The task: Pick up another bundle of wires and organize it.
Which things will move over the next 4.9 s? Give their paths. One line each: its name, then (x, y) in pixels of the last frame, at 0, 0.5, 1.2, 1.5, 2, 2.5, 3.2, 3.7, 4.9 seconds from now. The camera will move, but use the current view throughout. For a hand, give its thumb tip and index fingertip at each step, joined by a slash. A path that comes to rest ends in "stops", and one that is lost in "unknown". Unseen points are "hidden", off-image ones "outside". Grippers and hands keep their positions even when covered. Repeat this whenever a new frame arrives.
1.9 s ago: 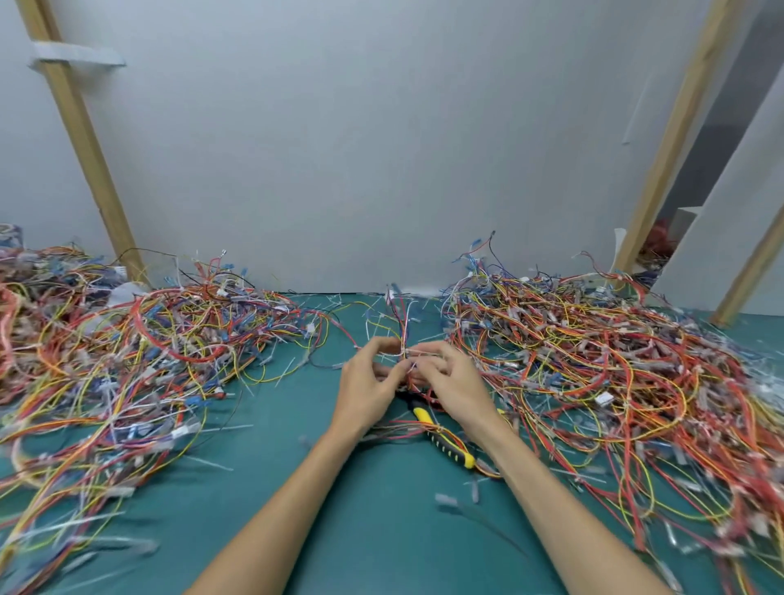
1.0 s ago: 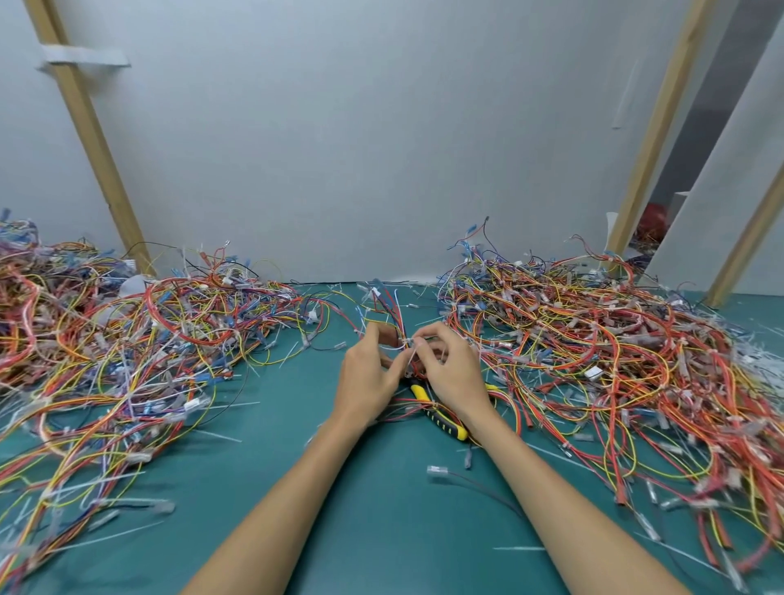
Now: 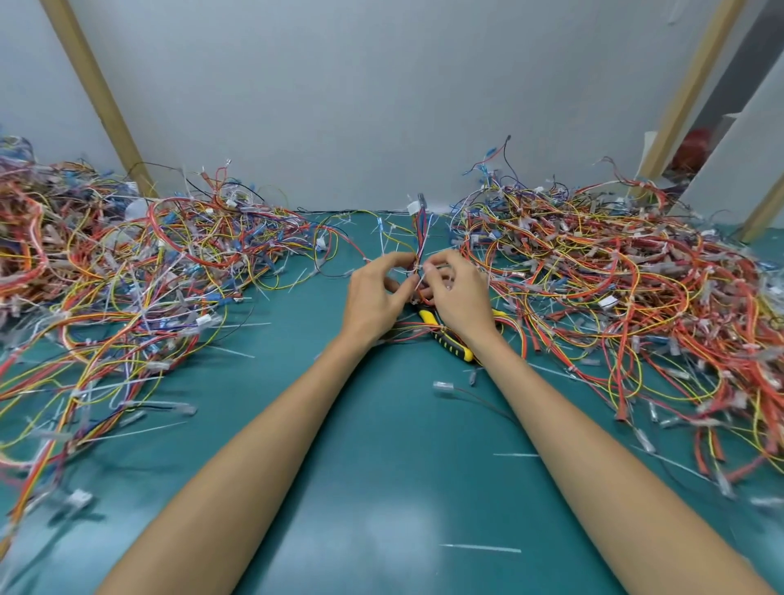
left hand: (415, 278)/(416, 264) (413, 282)/(416, 268) (409, 283)/(402, 268) (409, 282)/(403, 268) (408, 281)/(411, 268) (399, 271)/(405, 257) (405, 279)/(405, 261) (411, 279)/(408, 270) (394, 258)/(400, 249)
right hand: (427, 265)/(424, 268) (425, 271)/(421, 274) (420, 272)/(416, 272) (420, 272)/(416, 272) (420, 271)/(417, 272) (434, 247)/(434, 256) (419, 276)/(416, 280) (416, 277)/(416, 282) (412, 269)/(410, 274)

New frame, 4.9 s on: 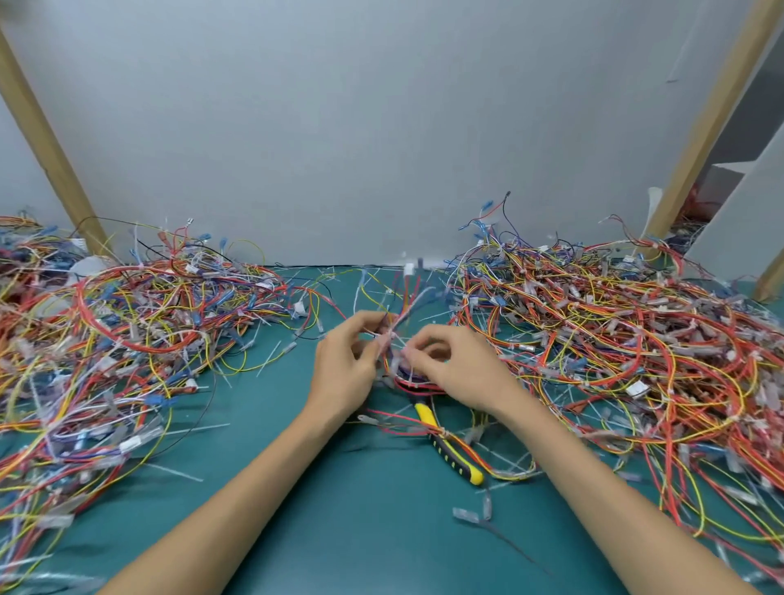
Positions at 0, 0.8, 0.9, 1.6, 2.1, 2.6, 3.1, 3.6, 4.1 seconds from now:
multicolored wire bundle with zip ties: (398, 364) (444, 319) (441, 326) (451, 334) (447, 339) (447, 336) (456, 339) (450, 347) (459, 346)
left hand: (384, 337)/(391, 327) (354, 264)/(356, 252) (347, 295)/(339, 277) (396, 399)/(387, 403) (395, 398)/(382, 405) (394, 394)/(380, 399) (397, 403)/(381, 408) (394, 400)/(385, 400) (388, 389)/(373, 385)
right hand: (406, 353)/(404, 359) (426, 316)/(404, 302) (426, 321)/(402, 304) (436, 317)/(413, 298) (438, 308)/(415, 292) (436, 311)/(413, 295) (443, 321)/(422, 300) (439, 320)/(416, 311) (453, 314)/(433, 313)

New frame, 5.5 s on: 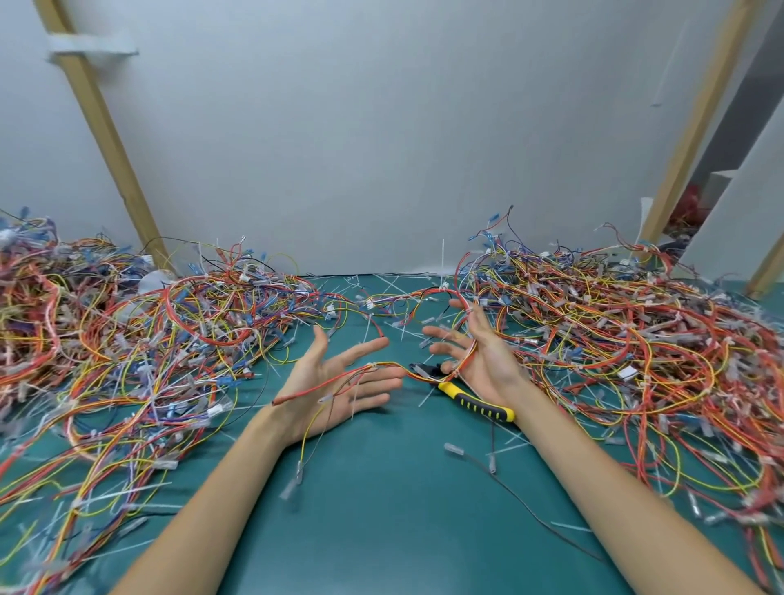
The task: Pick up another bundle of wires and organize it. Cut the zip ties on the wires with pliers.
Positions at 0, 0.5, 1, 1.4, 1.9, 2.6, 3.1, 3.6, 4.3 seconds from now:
multicolored wire bundle with zip ties: (472, 346) (508, 326) (378, 386) (374, 412) (385, 416) (384, 420) (385, 418) (388, 423) (390, 431)
yellow and black cutting pliers: (453, 386) (453, 386) (453, 386) (453, 386) (453, 386) (450, 378) (452, 381) (462, 357) (461, 361)
left hand: (321, 320)/(389, 342) (347, 331)/(388, 351) (371, 329)/(387, 344) (377, 383)/(380, 348) (372, 371)/(379, 342) (375, 369)/(380, 343) (375, 370)/(381, 342) (380, 370)/(387, 352) (386, 378)/(398, 362)
right hand: (466, 311)/(448, 304) (501, 284)/(475, 270) (397, 398)/(378, 379) (386, 433)/(376, 417) (459, 367)/(465, 336) (445, 389)/(461, 351) (444, 387)/(468, 375) (456, 365)/(475, 370) (461, 388)/(474, 361)

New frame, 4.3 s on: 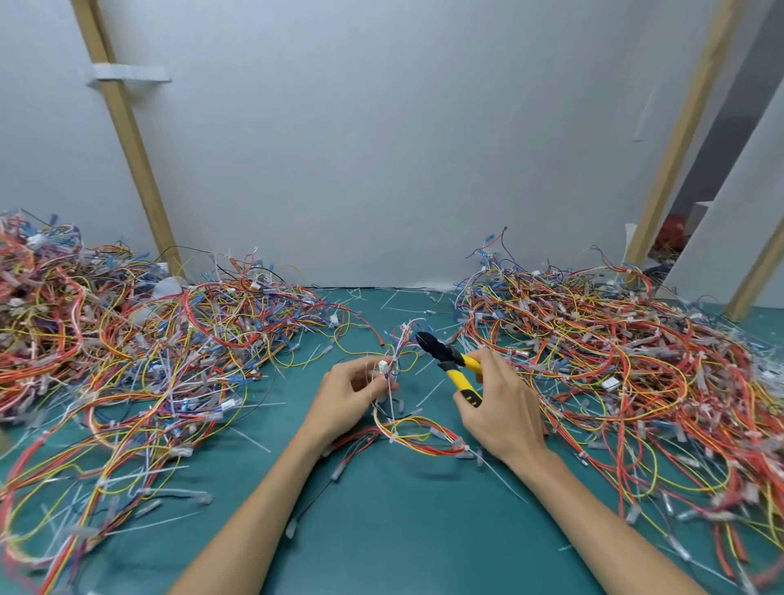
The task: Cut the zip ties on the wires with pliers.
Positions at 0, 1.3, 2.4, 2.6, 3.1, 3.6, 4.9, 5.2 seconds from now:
multicolored wire bundle with zip ties: (388, 429) (393, 426) (400, 437) (400, 444) (400, 444) (393, 442) stops
yellow and black cutting pliers: (456, 366) (466, 361) (448, 376) (443, 381) (445, 384) (447, 382) (441, 390) (441, 390)
left hand: (386, 381)/(397, 366) (384, 374)/(391, 366) (397, 396)/(407, 362) (396, 400)/(411, 367) (398, 401)/(415, 373) (397, 390)/(408, 390) (405, 384)/(389, 398) (404, 385)/(390, 398)
right hand: (455, 391)/(467, 366) (463, 392)/(473, 354) (456, 410)/(462, 367) (452, 414)/(458, 372) (457, 411)/(457, 386) (457, 408)/(458, 385) (457, 418)/(462, 402) (457, 418)/(464, 402)

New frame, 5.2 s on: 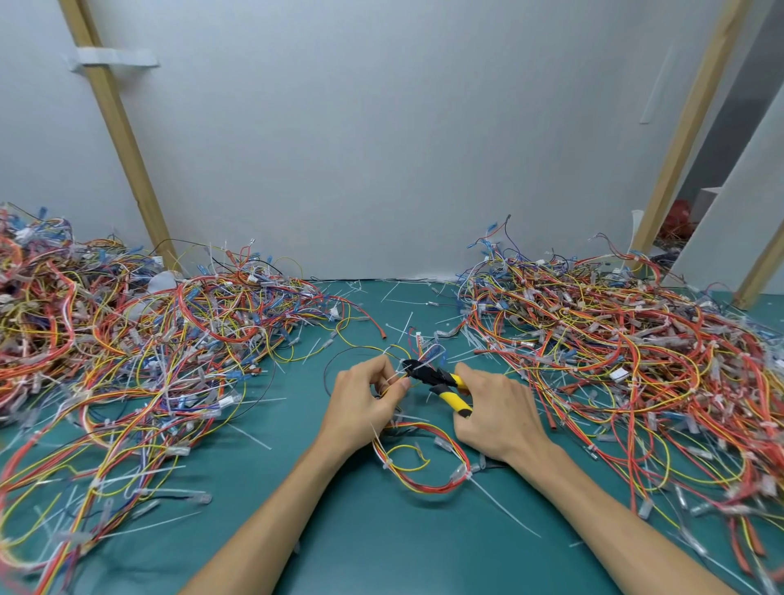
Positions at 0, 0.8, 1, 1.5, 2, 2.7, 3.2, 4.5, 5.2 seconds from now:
yellow and black cutting pliers: (446, 384) (444, 385) (444, 381) (445, 384) (443, 383) (445, 383) (445, 381) (459, 370) (452, 375)
left hand: (408, 379)/(394, 393) (406, 378)/(392, 393) (406, 378)/(392, 393) (406, 378)/(390, 393) (406, 378)/(392, 393) (406, 377)/(392, 392) (407, 387)/(385, 353) (389, 364)/(390, 385) (388, 364)/(386, 384)
right hand: (462, 412)/(469, 396) (462, 411)/(464, 393) (460, 409)/(457, 377) (461, 412)/(467, 398) (465, 413)/(471, 399) (464, 411)/(464, 394) (466, 410)/(471, 395) (469, 402)/(464, 363) (467, 405)/(461, 361)

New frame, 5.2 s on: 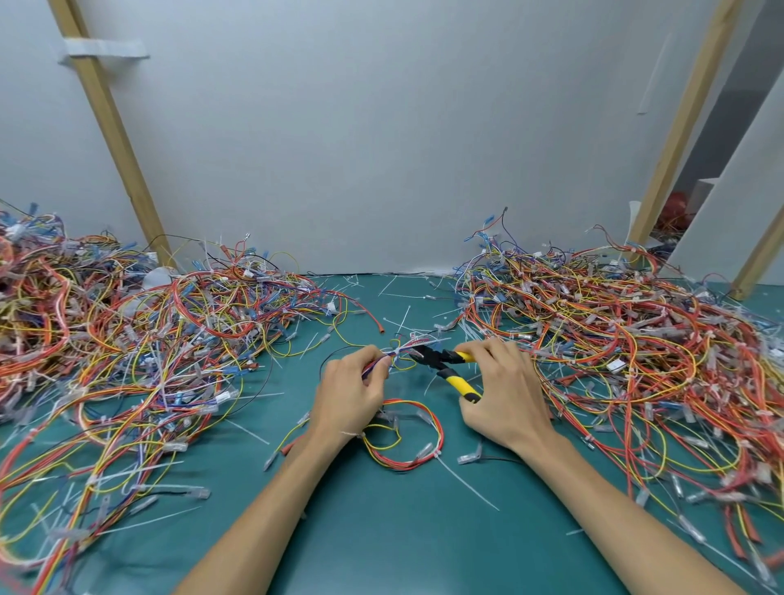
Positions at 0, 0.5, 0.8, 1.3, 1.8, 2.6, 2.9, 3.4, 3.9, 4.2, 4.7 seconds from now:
multicolored wire bundle with zip ties: (383, 423) (385, 424) (385, 423) (385, 424) (385, 425) (388, 427) (387, 427) (385, 425) (387, 432) (384, 435) (386, 439)
yellow and black cutting pliers: (450, 368) (448, 369) (446, 371) (445, 371) (448, 373) (451, 377) (451, 377) (447, 372) (451, 382) (448, 383) (450, 389)
left hand: (385, 358)/(384, 378) (393, 361)/(386, 375) (394, 363)/(389, 375) (395, 365)/(390, 375) (395, 370)/(391, 384) (397, 373)/(391, 387) (398, 373)/(391, 388) (397, 371)/(393, 386) (398, 381)/(396, 400) (395, 383)/(394, 400) (395, 389)/(394, 408)
right hand: (465, 397)/(458, 354) (459, 399)/(456, 356) (460, 400)/(453, 358) (466, 400)/(453, 362) (452, 389)/(465, 373) (472, 397)/(477, 388) (470, 395)/(474, 386) (471, 401)/(467, 367) (467, 401)/(474, 388) (469, 401)/(471, 387) (461, 407)/(468, 392)

